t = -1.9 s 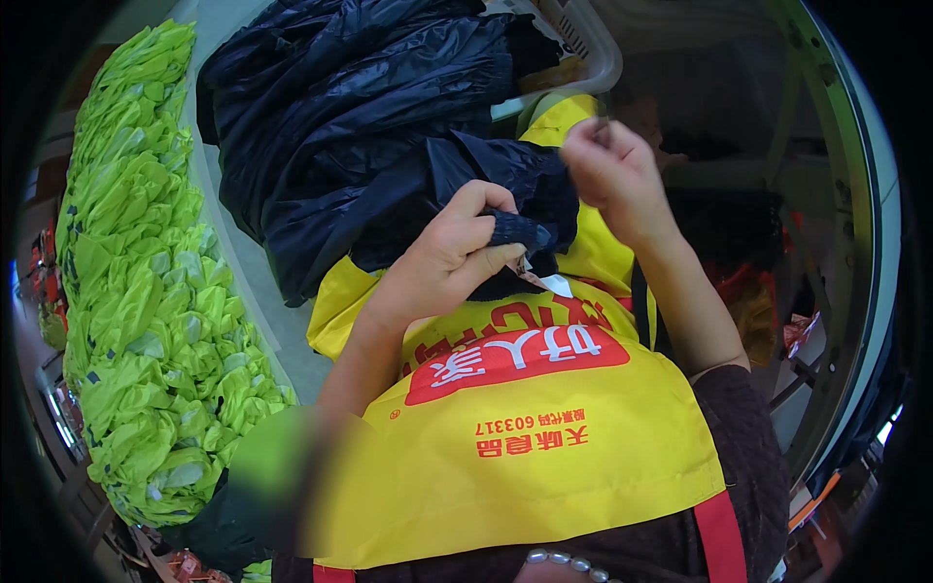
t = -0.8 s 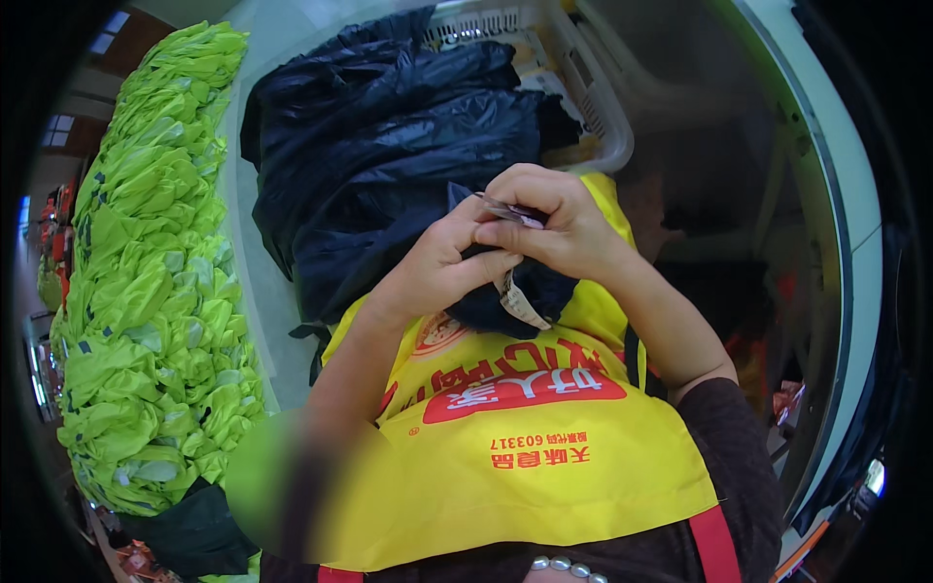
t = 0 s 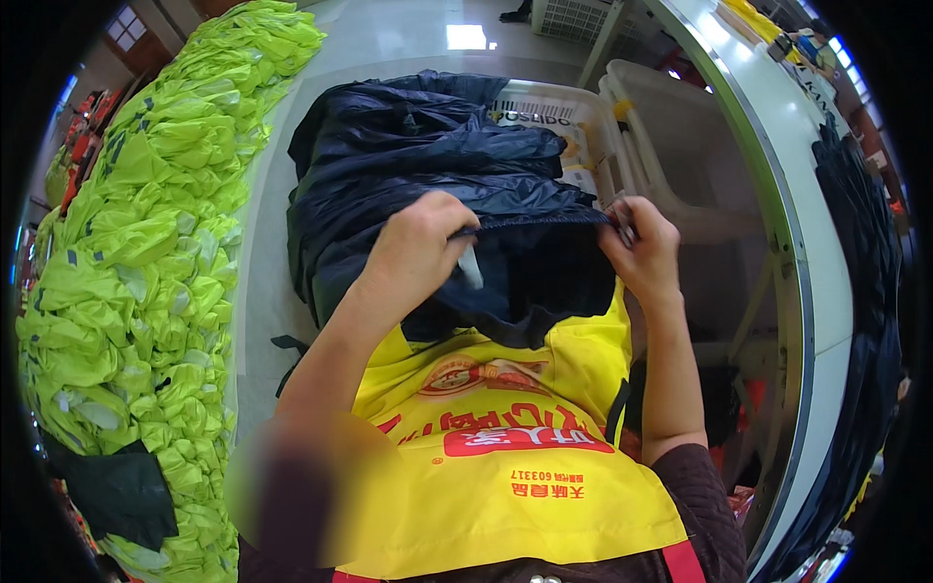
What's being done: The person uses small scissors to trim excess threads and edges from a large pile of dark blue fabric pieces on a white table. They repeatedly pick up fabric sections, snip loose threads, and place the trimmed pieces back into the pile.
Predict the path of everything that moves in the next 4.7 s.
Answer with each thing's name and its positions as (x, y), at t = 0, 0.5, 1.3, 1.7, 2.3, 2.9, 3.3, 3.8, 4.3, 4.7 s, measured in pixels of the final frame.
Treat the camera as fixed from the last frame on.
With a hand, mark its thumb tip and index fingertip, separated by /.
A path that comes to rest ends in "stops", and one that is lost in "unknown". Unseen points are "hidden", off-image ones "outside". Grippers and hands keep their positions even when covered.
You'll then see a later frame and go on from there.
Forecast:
small thread snips: (624, 226) (525, 344) (603, 236) (608, 250) (613, 271) (540, 279) (538, 282) (536, 281) (567, 285) (559, 289)
dark blue pants with elastic waistband: (503, 277) (486, 282) (524, 296) (528, 309) (537, 310) (521, 326) (524, 323) (525, 329) (529, 334) (544, 317)
left hand: (464, 241)/(468, 222) (478, 210)/(500, 215) (542, 255)/(533, 179) (543, 268)/(546, 188) (526, 234)/(543, 231) (514, 240)/(524, 233) (516, 240)/(524, 237) (519, 253)/(523, 242) (528, 261)/(531, 245) (521, 244)/(530, 242)
right hand: (605, 227)/(615, 215) (509, 336)/(517, 329) (556, 251)/(552, 231) (569, 256)/(572, 258) (579, 258)/(589, 256) (542, 296)/(546, 296) (540, 297)/(543, 302) (541, 292)/(540, 300) (540, 272)/(549, 262) (626, 241)/(616, 250)

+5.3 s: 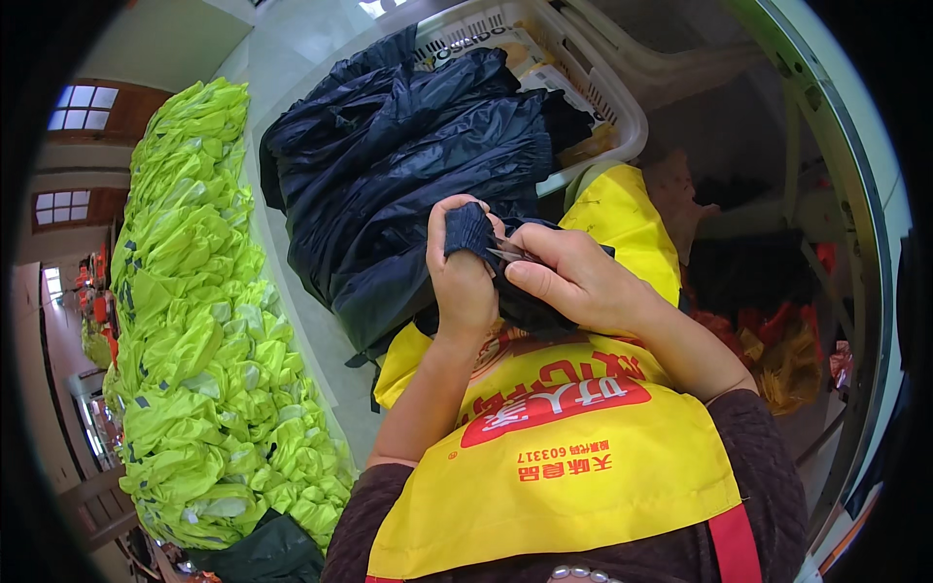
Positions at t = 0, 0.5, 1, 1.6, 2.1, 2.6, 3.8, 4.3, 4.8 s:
small thread snips: (510, 252) (507, 250) (538, 228) (646, 157) (723, 110) (794, 88) (697, 43) (735, 167) (690, 189)
dark blue pants with elastic waistband: (513, 296) (516, 300) (517, 287) (513, 245) (516, 192) (335, 414) (408, 206) (521, 269) (538, 280)
left hand: (467, 209)/(471, 202) (478, 223)/(471, 205) (474, 210)/(474, 198) (478, 182)/(467, 138) unknown
right hand: (511, 274)/(524, 269) (506, 272)/(518, 269) (508, 229)/(516, 213) (582, 231)/(590, 220) (693, 113)/(697, 118) (753, 79)/(763, 94) (668, 48)/(665, 42) (714, 165)/(710, 172) (673, 195)/(673, 201)

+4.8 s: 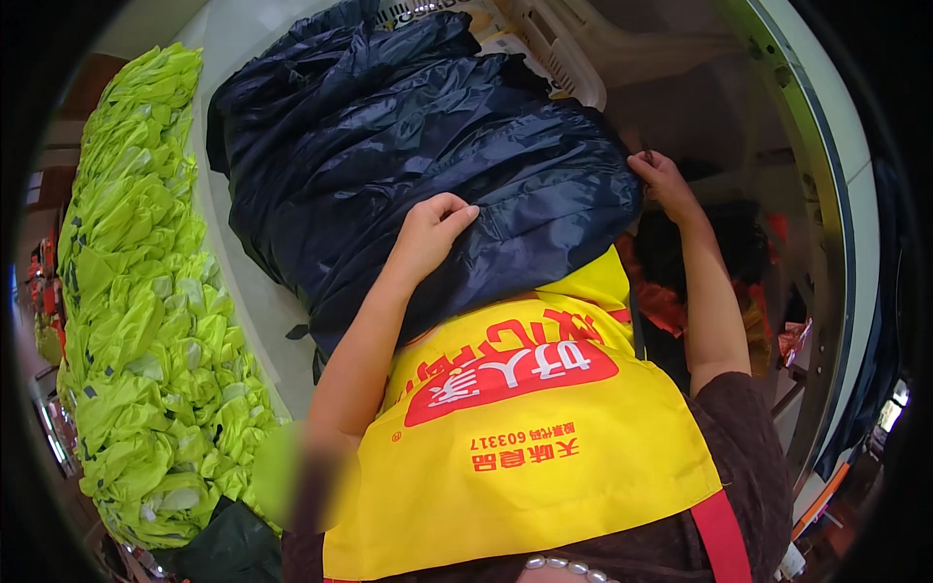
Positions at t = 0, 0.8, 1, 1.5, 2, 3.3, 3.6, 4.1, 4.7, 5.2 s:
small thread snips: (647, 154) (633, 194) (629, 205) (620, 227) (620, 234) hidden hidden hidden (584, 90) (685, 207)
dark blue pants with elastic waistband: (488, 233) (474, 221) (469, 224) (480, 289) (484, 263) (526, 283) stops
dark blue pants with elastic waistband: hidden hidden hidden (378, 152) (406, 127) (453, 156) (497, 155) (488, 196) (440, 220) (504, 173)
left hand: (476, 215)/(469, 214) (572, 266)/(558, 261) (377, 174)/(358, 148) (365, 298)/(366, 307) (361, 135)/(358, 121) (478, 196)/(503, 167) (482, 219)/(520, 199) (533, 140)/(494, 56) (503, 330)/(506, 316) outside
right hand: (629, 159)/(629, 165) (660, 129)/(661, 135) (547, 114)/(560, 109) (605, 232)/(604, 239) (608, 238)/(603, 240) (619, 105)/(601, 107) (601, 108)/(592, 98) (565, 178)/(559, 145) (559, 110)/(551, 96) (614, 233)/(583, 129)

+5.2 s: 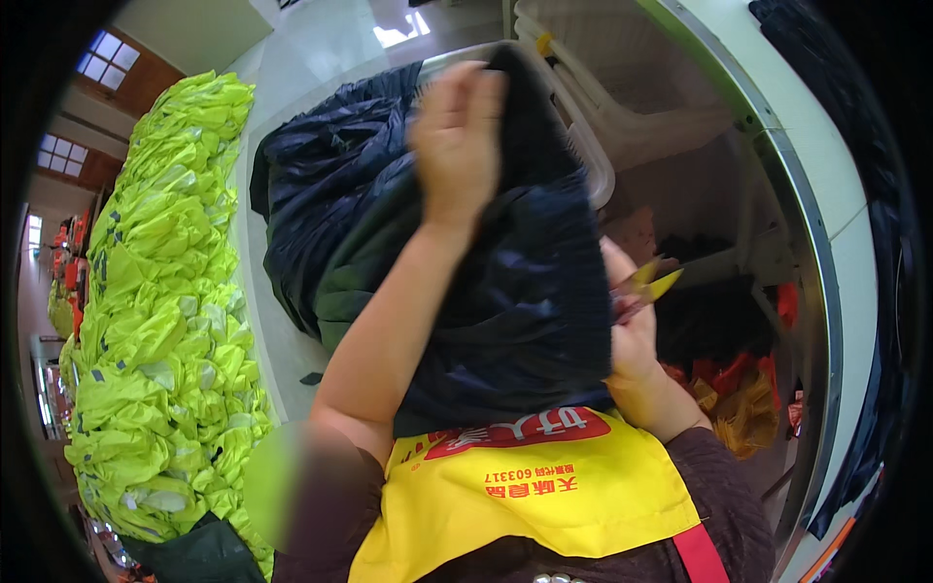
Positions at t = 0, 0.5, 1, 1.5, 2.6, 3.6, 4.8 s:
small thread snips: (641, 289) (624, 231) (693, 219) (582, 166) (561, 114) (616, 174) (599, 226)
dark blue pants with elastic waistband: (488, 262) (521, 279) (512, 286) (493, 280) (515, 288) (526, 283) (522, 306)
left hand: (502, 92)/(495, 82) (576, 222)/(570, 204) (495, 258)/(513, 218) (514, 251)/(521, 220) (564, 262)/(554, 252) (567, 211)/(560, 199) (579, 252)/(578, 232)
right hand: (576, 313)/(558, 225) (580, 252)/(591, 190) (640, 231)/(648, 186) (553, 197)/(565, 190) (529, 154)/(534, 150) (560, 184)/(541, 167) (615, 242)/(600, 234)

